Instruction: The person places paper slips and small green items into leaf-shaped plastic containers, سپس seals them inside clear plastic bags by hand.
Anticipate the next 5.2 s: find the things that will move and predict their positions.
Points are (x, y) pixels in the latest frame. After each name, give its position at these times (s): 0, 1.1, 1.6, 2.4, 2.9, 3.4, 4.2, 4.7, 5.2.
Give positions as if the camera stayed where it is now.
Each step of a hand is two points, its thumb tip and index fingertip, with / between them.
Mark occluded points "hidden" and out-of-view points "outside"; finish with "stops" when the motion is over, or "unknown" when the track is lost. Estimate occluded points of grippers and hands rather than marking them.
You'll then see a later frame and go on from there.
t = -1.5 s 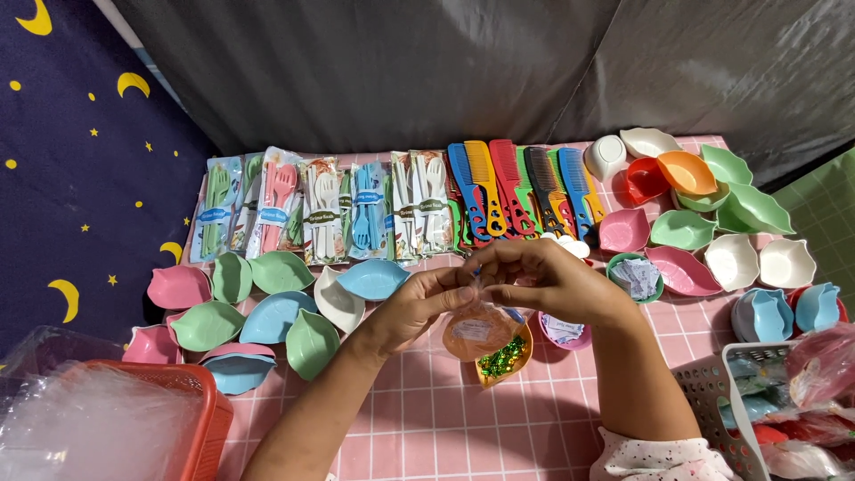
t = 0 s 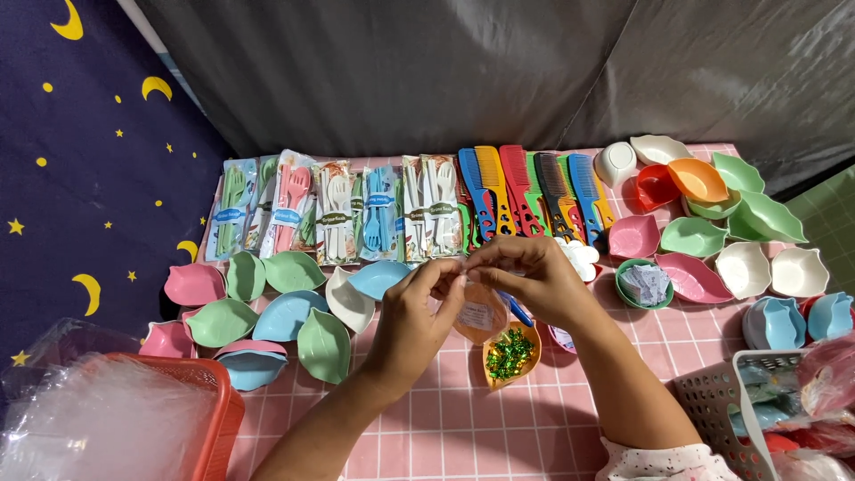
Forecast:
orange leaf-shaped dish in clear bag with paper slip: (480, 311) (463, 316) (460, 325) (467, 323) (465, 328) (465, 326) (461, 328) (463, 306) (455, 346)
left hand: (461, 278)/(462, 270) (460, 281)/(460, 275) (464, 286)/(460, 282) (456, 283)/(457, 283) (462, 287)/(457, 284) (454, 281)/(453, 285) (456, 282)/(457, 277) (463, 279)/(482, 272) (467, 302)/(485, 292)
right hand: (470, 276)/(458, 269) (466, 274)/(457, 269) (472, 282)/(455, 275) (471, 283)/(459, 277) (470, 284)/(454, 278) (467, 284)/(458, 277) (462, 280)/(450, 263) (464, 281)/(458, 279) (467, 286)/(464, 292)

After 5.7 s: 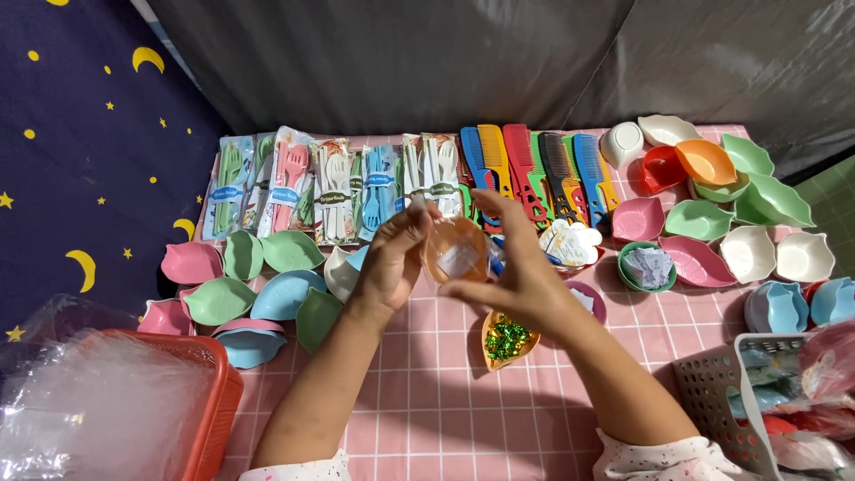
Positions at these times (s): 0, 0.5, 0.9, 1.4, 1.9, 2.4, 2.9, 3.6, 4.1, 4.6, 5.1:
orange leaf-shaped dish in clear bag with paper slip: (456, 253) (453, 264) (439, 264) (456, 288) (455, 292) (430, 293) (436, 305) (438, 310) (444, 342) (435, 325) (439, 320)
green metallic twist tie: hidden hidden hidden hidden hidden hidden hidden hidden (508, 318) (460, 301) (458, 292)
left hand: (422, 219)/(431, 220) (407, 224)/(418, 220) (387, 231)/(399, 228) (404, 259)/(415, 261) (406, 263)/(416, 263) (386, 255)/(396, 260) (401, 258)/(411, 268) (407, 264)/(416, 274) (465, 319)/(466, 325) (459, 310)/(460, 314) (454, 294)/(454, 301)
right hand: (444, 291)/(476, 192) (456, 311)/(459, 218) (446, 322)/(484, 240) (463, 320)/(475, 283) (466, 326)/(482, 300) (530, 299)/(520, 280) (527, 320)/(519, 309) (512, 338)/(512, 337) (512, 327)/(517, 322) (469, 302)/(470, 297) (470, 290)/(469, 289)

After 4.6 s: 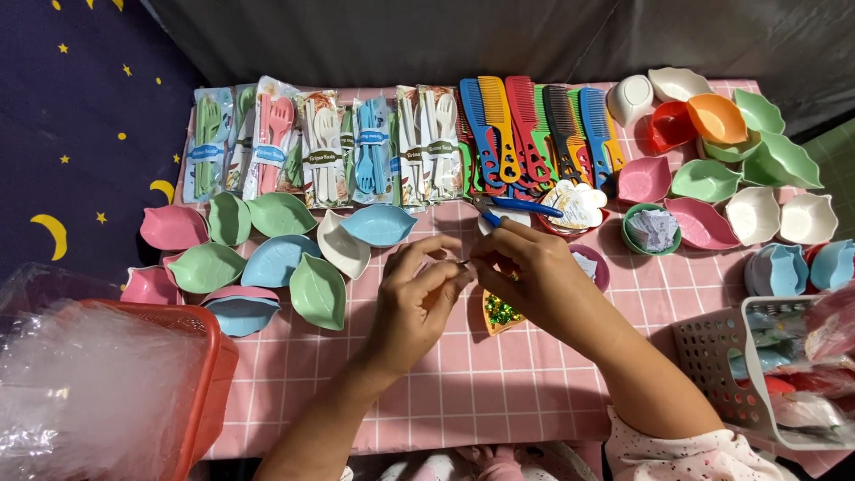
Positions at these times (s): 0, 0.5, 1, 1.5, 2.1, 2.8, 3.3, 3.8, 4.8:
orange leaf-shaped dish in clear bag with paper slip: (438, 291) (443, 286) (447, 281) (452, 277) (460, 279) (451, 263) (445, 255) (446, 262) (443, 249)
green metallic twist tie: (465, 266) (463, 256) (456, 255) (445, 251) (448, 246) (439, 237) stops
left hand: (464, 275)/(464, 280) (459, 259)/(459, 266) (449, 254)/(450, 261) (433, 239)/(442, 244) (444, 246)/(451, 248) (435, 241)/(442, 234) (428, 235)/(433, 226) (424, 237)/(425, 229) (429, 239)/(420, 231)
right hand: (475, 268)/(476, 262) (475, 254)/(474, 253) (470, 257)/(478, 256) (463, 252)/(460, 254) (456, 259)/(457, 255) (447, 241)/(449, 235) (442, 235)/(433, 230) stops

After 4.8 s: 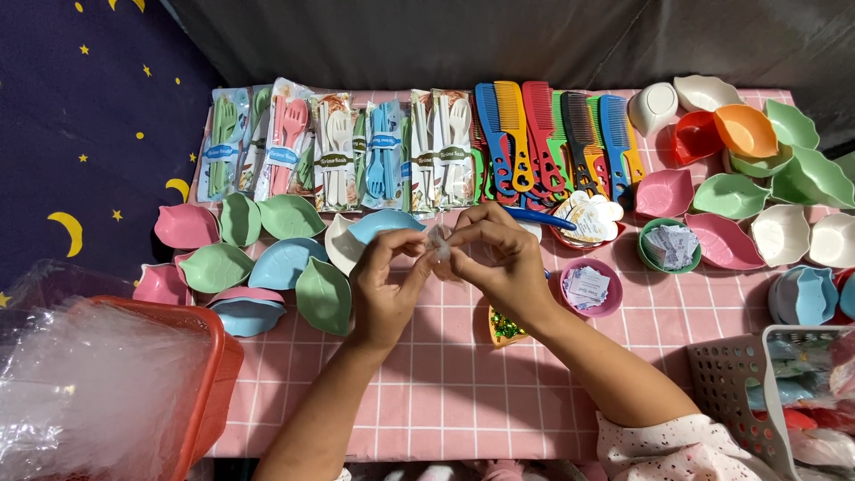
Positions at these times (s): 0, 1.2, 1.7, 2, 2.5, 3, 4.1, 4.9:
orange leaf-shaped dish in clear bag with paper slip: (448, 262) (458, 273) (452, 259) (452, 259) (446, 250) (435, 268) (422, 253) (432, 236)
green metallic twist tie: (438, 251) (439, 251) (421, 237) (421, 236) hidden hidden hidden hidden
left hand: (434, 251)/(424, 242) (436, 253)/(433, 252) (417, 241)/(417, 240) (412, 239)/(413, 216) (409, 233)/(398, 204) (428, 239)/(427, 229) (400, 222)/(397, 215) (402, 229)/(397, 204)
right hand: (447, 252)/(443, 244) (445, 252)/(447, 246) (432, 308)/(438, 209) (438, 299)/(434, 225) (436, 279)/(441, 214) (434, 261)/(440, 217) (431, 251)/(430, 222) (448, 229)/(438, 208)

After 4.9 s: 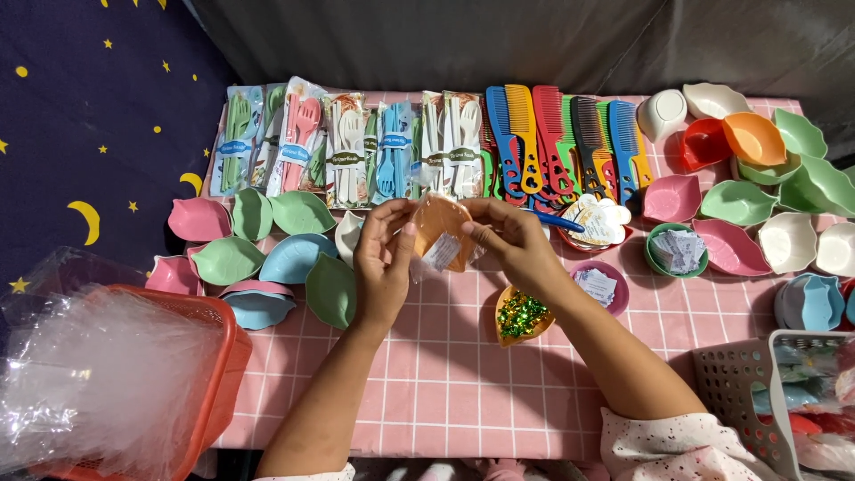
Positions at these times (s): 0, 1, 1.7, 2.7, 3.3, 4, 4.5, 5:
orange leaf-shaped dish in clear bag with paper slip: (442, 234) (449, 195) (433, 195) (436, 206) (411, 228) (409, 232) stops
left hand: (413, 226)/(408, 202) (417, 226)/(415, 221) (435, 236)/(426, 227) (439, 242)/(435, 229) (412, 225)/(391, 195) (408, 227)/(390, 205) (407, 227)/(389, 205) (393, 231)/(387, 205)
right hand: (459, 227)/(449, 206) (479, 222)/(472, 199) (431, 262)/(451, 202) (474, 217)/(453, 201) (447, 237)/(439, 220) (445, 239)/(438, 221) (446, 239)/(439, 222) (444, 243)/(433, 228)

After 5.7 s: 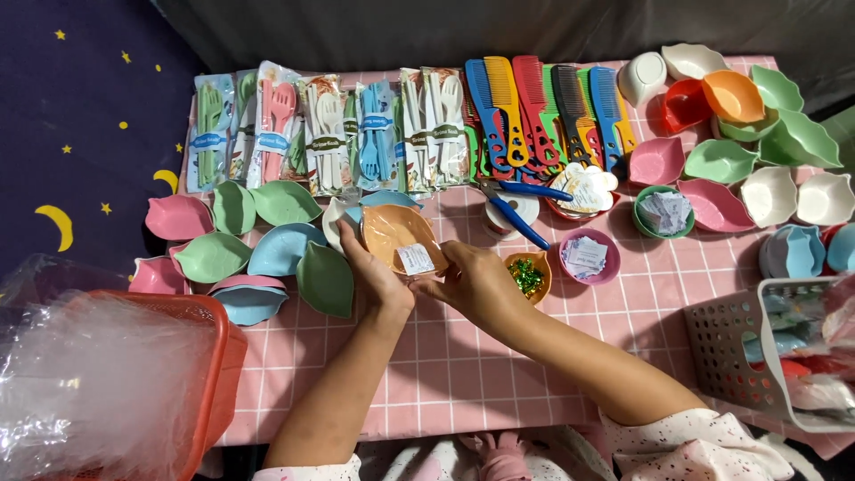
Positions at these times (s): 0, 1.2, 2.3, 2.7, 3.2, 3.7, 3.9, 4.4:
orange leaf-shaped dish in clear bag with paper slip: (401, 242) (668, 322) outside outside outside outside stops
left hand: (343, 206)/(360, 206) (418, 241)/(436, 214) (423, 236)/(434, 214) (422, 234)/(432, 214) (424, 232)/(437, 213) (411, 266)/(418, 230) (297, 380)/(263, 351) (170, 403)/(146, 421)
right hand: (420, 283)/(442, 269) (604, 342)/(683, 267) (830, 343)/outside (827, 333)/outside (822, 330)/outside unknown

